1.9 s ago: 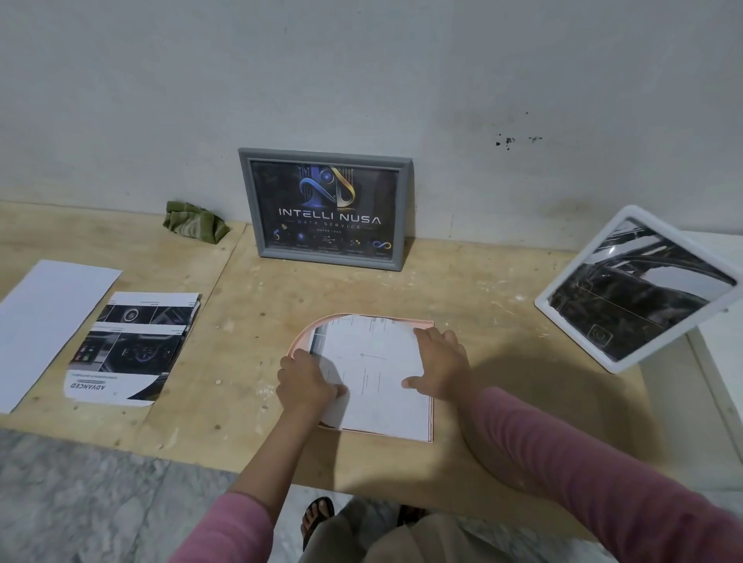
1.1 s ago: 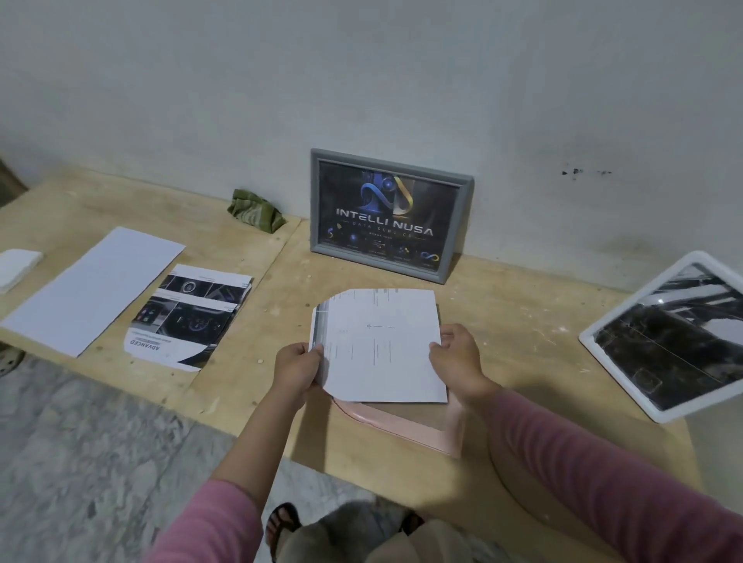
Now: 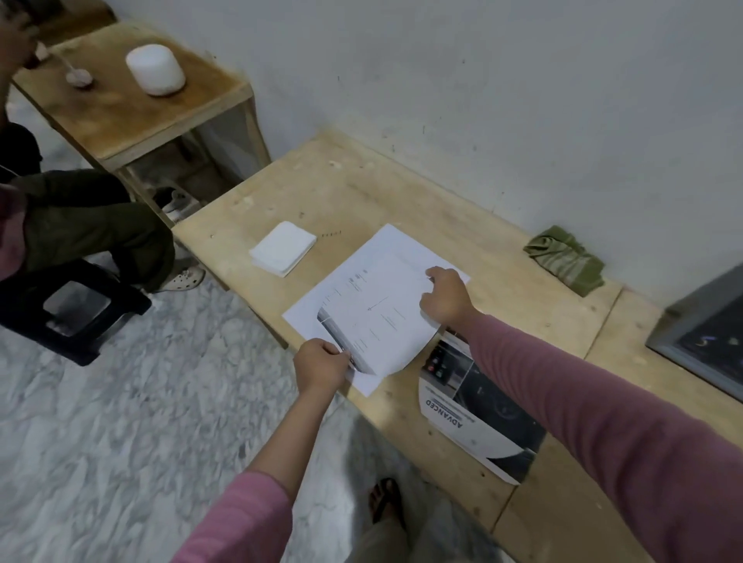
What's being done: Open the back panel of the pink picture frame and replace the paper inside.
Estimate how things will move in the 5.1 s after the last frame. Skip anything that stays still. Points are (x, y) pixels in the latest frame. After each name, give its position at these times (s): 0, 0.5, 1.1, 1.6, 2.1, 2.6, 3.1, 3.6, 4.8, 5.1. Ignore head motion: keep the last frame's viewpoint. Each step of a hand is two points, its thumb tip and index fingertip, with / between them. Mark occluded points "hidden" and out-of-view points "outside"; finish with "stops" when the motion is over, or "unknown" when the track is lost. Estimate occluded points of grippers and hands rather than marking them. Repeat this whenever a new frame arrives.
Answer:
printed car picture sheet: (482, 406) (482, 406) (497, 391) (505, 386) (576, 377) outside outside outside outside outside
left hand: (344, 354)/(340, 362) (385, 353)/(369, 356) (462, 416)/(424, 383) (450, 400)/(431, 390) (502, 349)/(493, 365) (711, 520)/(731, 536) outside outside outside outside
right hand: (425, 299)/(425, 281) (471, 309)/(471, 301) (517, 392)/(548, 361) (543, 360)/(567, 376) (641, 390)/(640, 390) outside outside outside outside outside

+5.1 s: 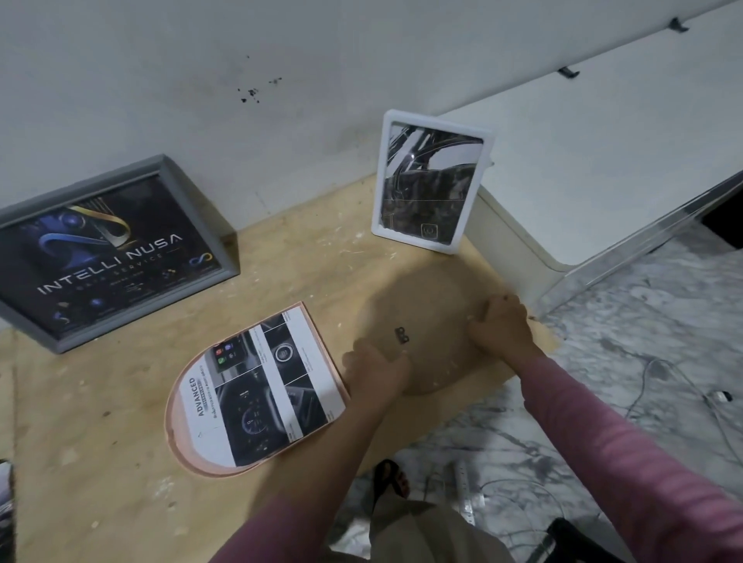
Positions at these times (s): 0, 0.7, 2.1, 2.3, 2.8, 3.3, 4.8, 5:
pink arched picture frame: (258, 391) (258, 391) (258, 391) (262, 387) (256, 353) (255, 353) (224, 372) (224, 368)
brown arched back panel: (435, 327) (422, 335) (264, 385) (265, 384) (253, 352) (254, 352) (225, 369) (225, 365)
left hand: (405, 351)/(368, 344) (363, 351)/(352, 357) (195, 452)/(181, 429) (199, 436)/(193, 449) (206, 411)/(200, 405) (179, 359)/(169, 359) (181, 441)/(140, 422) (183, 442)/(139, 422)
right hand: (469, 317)/(486, 311) (469, 312)/(484, 304) (317, 396)/(328, 361) (316, 390)/(334, 369) (308, 386)/(304, 379) (305, 361)/(304, 361) (292, 393)/(288, 326) (290, 392)/(289, 327)

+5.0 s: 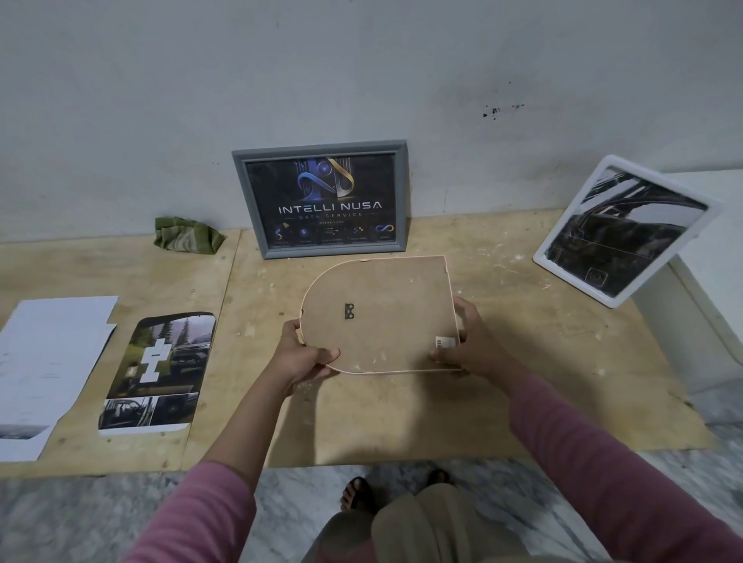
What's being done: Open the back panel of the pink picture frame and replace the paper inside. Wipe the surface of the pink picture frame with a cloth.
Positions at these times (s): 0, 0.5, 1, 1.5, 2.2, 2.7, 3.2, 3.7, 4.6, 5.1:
printed car picture sheet: hidden hidden hidden hidden hidden (410, 250) (363, 283) (255, 343) (55, 301) (73, 305)
pink arched picture frame: (381, 316) (388, 316) (402, 335) (407, 335) (411, 284) (411, 253) (365, 285) (260, 345) (61, 304) (79, 307)
brown arched back panel: (381, 315) (388, 315) (402, 335) (407, 335) (412, 279) hidden hidden hidden hidden hidden
left hand: (336, 356)/(310, 327) (368, 358)/(323, 325) (367, 361)/(329, 325) (338, 294)/(318, 316) (341, 245)/(332, 254) (342, 245)/(358, 268) (298, 299)/(324, 301) (190, 388)/(221, 377) outside/(21, 332) (8, 336)/(44, 332)
right hand: (430, 358)/(445, 306) (414, 337)/(443, 318) (464, 276)/(476, 298) (464, 289)/(466, 302) (388, 312)/(396, 287) (481, 225)/(455, 244) (421, 244)/(402, 261) (309, 281)/(295, 303) (193, 255)/(189, 230) (192, 245)/(199, 247)

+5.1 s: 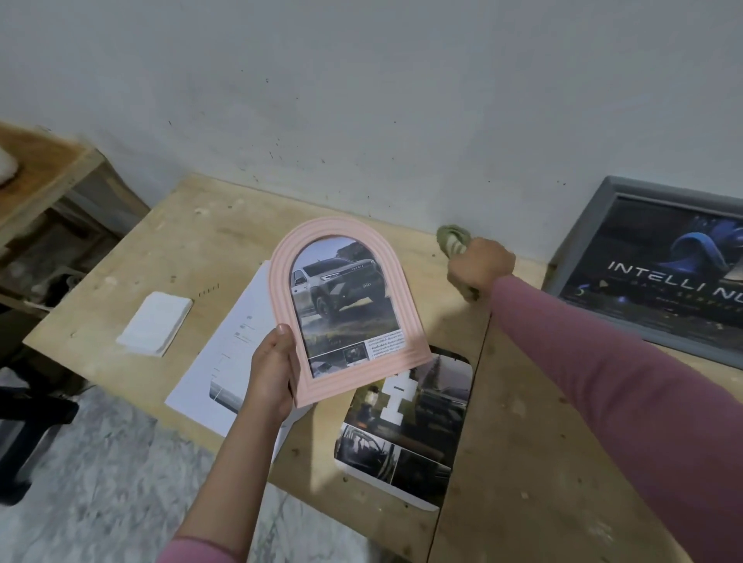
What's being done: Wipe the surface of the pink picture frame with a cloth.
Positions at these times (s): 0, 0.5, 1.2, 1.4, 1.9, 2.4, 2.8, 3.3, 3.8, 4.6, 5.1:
printed car picture sheet: (342, 305) (494, 350) outside outside outside outside outside outside outside outside outside
pink arched picture frame: (346, 309) (496, 353) outside outside outside outside outside outside outside outside outside
green striped cloth: (461, 258) (624, 284) outside outside outside outside outside outside outside outside outside
left hand: (285, 324)/(309, 325) (417, 357)/(440, 363) outside (735, 389)/outside outside outside outside outside (710, 461)/outside (670, 416)/(684, 424) (684, 421)/(694, 416)
right hand: (463, 265)/(466, 269) (628, 291)/(631, 276) outside outside outside outside outside outside outside outside outside

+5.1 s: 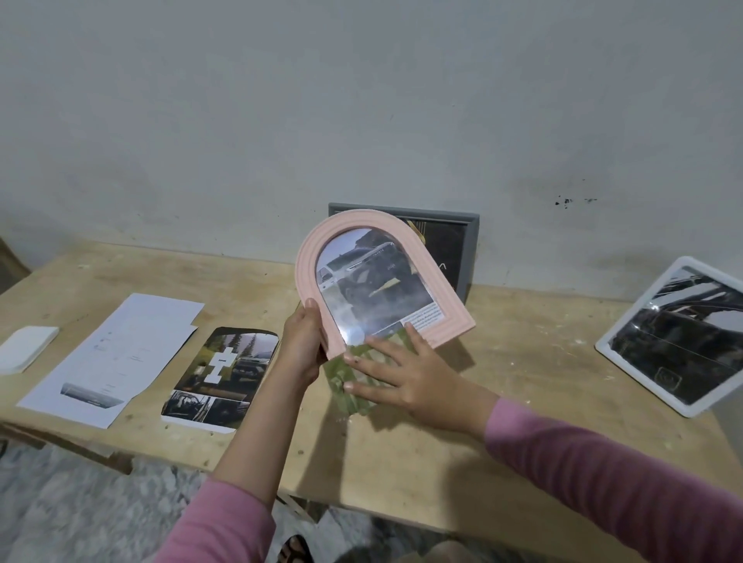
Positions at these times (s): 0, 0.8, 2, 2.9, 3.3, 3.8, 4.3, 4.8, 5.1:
printed car picture sheet: (374, 286) (358, 307) (374, 303) (403, 316) (397, 315) (418, 318) (385, 312) (381, 273) (371, 262)
pink arched picture frame: (377, 290) (359, 311) (374, 306) (404, 324) (399, 322) (419, 321) (386, 316) (382, 278) (372, 266)
green striped cloth: (363, 374) (450, 262) (453, 270) (362, 311) (384, 369) (402, 266) (369, 373) (358, 310) (367, 354)
left hand: (310, 299)/(332, 304) (293, 293)/(301, 325) (319, 284)/(325, 315) (366, 301)/(360, 319) (337, 298)/(336, 329) (361, 290)/(356, 321) (319, 291)/(320, 319) (314, 257)/(315, 290) (299, 258)/(308, 292)
right hand: (387, 382)/(350, 378) (484, 271)/(454, 239) (466, 290)/(455, 262) (414, 341)/(365, 312) (429, 350)/(384, 364) (426, 312)/(400, 269) (410, 365)/(372, 370) (412, 332)/(365, 304) (390, 377)/(368, 375)

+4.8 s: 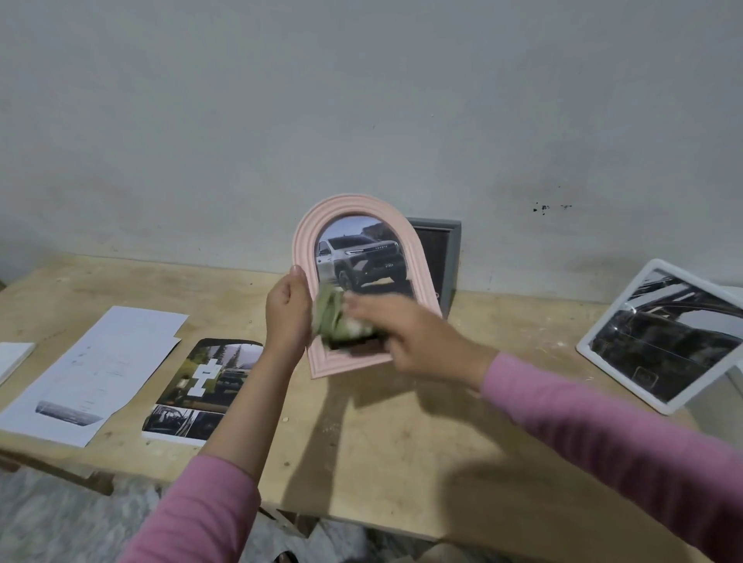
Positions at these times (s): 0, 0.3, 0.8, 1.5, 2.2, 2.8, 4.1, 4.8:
printed car picture sheet: (365, 280) (354, 270) (387, 314) (358, 305) (352, 292) (331, 282) (167, 303) (216, 266)
pink arched picture frame: (366, 284) (355, 273) (387, 317) (356, 308) (350, 297) (332, 287) (167, 306) (216, 270)
green striped cloth: (341, 317) (352, 361) (400, 248) (400, 345) (399, 351) (416, 375) (246, 279) hidden
left hand: (297, 265)/(299, 298) (282, 266)/(292, 300) (319, 288)/(319, 323) (297, 295)/(307, 328) (298, 282)/(305, 312) (264, 278)/(276, 311) (112, 293)/(114, 319) (165, 256)/(156, 278)
right hand: (396, 337)/(349, 311) (375, 383)/(353, 382) (445, 283)/(410, 236) (420, 363)/(394, 348) (427, 374)/(391, 341) (432, 369)/(409, 363) (263, 285)/(252, 279) (269, 241)/(277, 239)

